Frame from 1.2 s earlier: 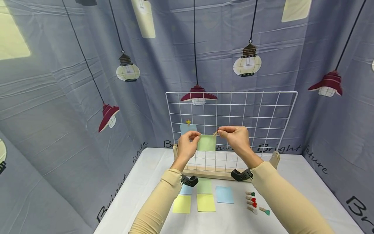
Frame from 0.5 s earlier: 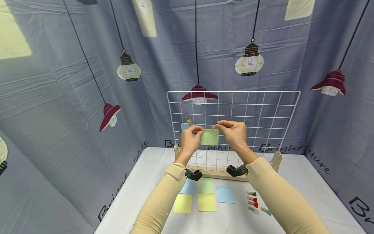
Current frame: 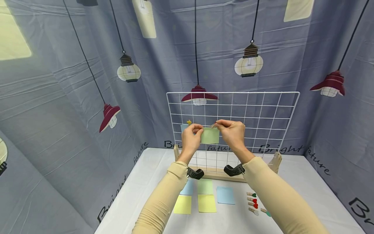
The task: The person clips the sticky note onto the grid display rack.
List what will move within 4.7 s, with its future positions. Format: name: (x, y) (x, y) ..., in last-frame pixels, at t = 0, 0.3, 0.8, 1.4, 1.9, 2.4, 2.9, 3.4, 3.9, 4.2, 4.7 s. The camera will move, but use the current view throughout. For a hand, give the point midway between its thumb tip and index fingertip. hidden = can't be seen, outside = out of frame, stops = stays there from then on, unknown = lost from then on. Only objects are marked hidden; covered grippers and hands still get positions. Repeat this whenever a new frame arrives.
left hand: (208, 128) (208, 128) (209, 127) (209, 128) (208, 129) (208, 130) (208, 133) (207, 137) (206, 143) (204, 146) (202, 151)
right hand: (220, 122) (220, 122) (218, 124) (218, 124) (218, 124) (219, 126) (222, 130) (230, 136) (236, 142) (240, 145) (246, 151)

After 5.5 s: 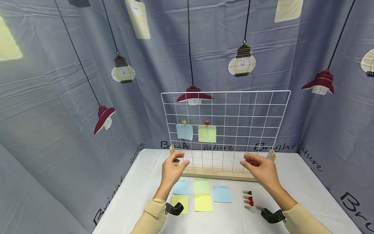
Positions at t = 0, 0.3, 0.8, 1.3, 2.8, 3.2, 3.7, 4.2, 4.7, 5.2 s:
yellow sticky note: (181, 203) (181, 203) (181, 203) (181, 203) (181, 203) (181, 203) (180, 203) (180, 200) (183, 196) (185, 195)
left hand: (191, 158) (188, 163) (186, 168) (183, 177) (181, 197) (180, 199) (178, 196) (178, 192) (181, 189) (183, 186)
right hand: (248, 159) (251, 163) (256, 170) (261, 176) (266, 192) (268, 194) (269, 197) (269, 202) (269, 208) (270, 212)

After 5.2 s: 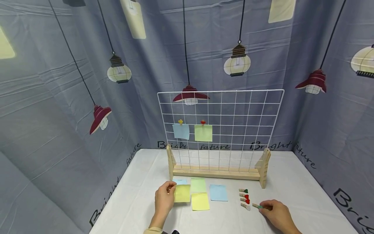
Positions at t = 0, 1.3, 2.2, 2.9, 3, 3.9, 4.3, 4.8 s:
yellow sticky note: (182, 194) (189, 184) (205, 178) (215, 172) (216, 171) (220, 159) (223, 153) (224, 144)
wooden clip with teal heart: (258, 206) (261, 191) (250, 181) (243, 170) (242, 168) (238, 151) (237, 144) (236, 138)
left hand: (180, 186) (188, 175) (205, 168) (214, 162) (215, 161) (218, 148) (221, 143) (222, 136)
right hand: (266, 209) (264, 192) (255, 181) (250, 169) (249, 167) (246, 149) (245, 144) (244, 136)

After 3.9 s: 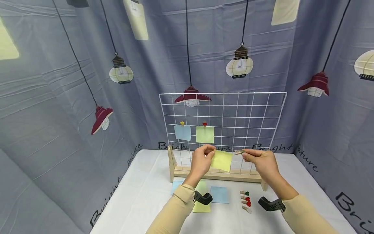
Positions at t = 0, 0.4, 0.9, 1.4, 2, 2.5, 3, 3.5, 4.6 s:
yellow sticky note: (221, 161) (225, 155) (226, 146) (227, 141) (228, 137) stops
wooden clip with teal heart: (240, 153) (239, 146) (237, 140) (236, 135) (235, 129) (233, 128) stops
left hand: (220, 150) (223, 145) (224, 137) (224, 133) (225, 129) (225, 128) (225, 128) (226, 128) (226, 133)
right hand: (248, 151) (247, 146) (246, 138) (244, 133) (243, 128) (240, 127) (238, 126) (237, 125) (240, 130)

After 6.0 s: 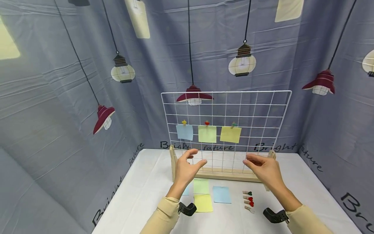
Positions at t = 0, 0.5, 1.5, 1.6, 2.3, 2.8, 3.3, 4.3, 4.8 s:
light blue sticky note: (186, 191) (186, 191) (186, 191) (186, 191) (186, 191) (186, 191) (185, 182) (183, 177) (182, 170)
left hand: (207, 156) (196, 164) (184, 178) (184, 179) (184, 182) (184, 185) (181, 184) (182, 177) (185, 174)
right hand: (250, 158) (252, 166) (254, 173) (254, 174) (253, 179) (253, 181) (255, 184) (258, 189) (256, 190)

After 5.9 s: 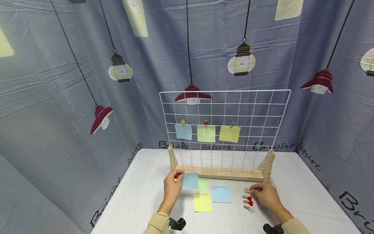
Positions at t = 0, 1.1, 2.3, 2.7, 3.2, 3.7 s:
light blue sticky note: (190, 181) (203, 176) (228, 171) (236, 166) (244, 160) (251, 153)
wooden clip with dark green heart: (249, 189) (244, 181) (245, 166) (250, 159) (255, 152) (258, 143)
left hand: (188, 174) (201, 169) (226, 162) (234, 157) (242, 151) (248, 142)
right hand: (256, 190) (249, 179) (251, 165) (257, 158) (262, 150) (267, 141)

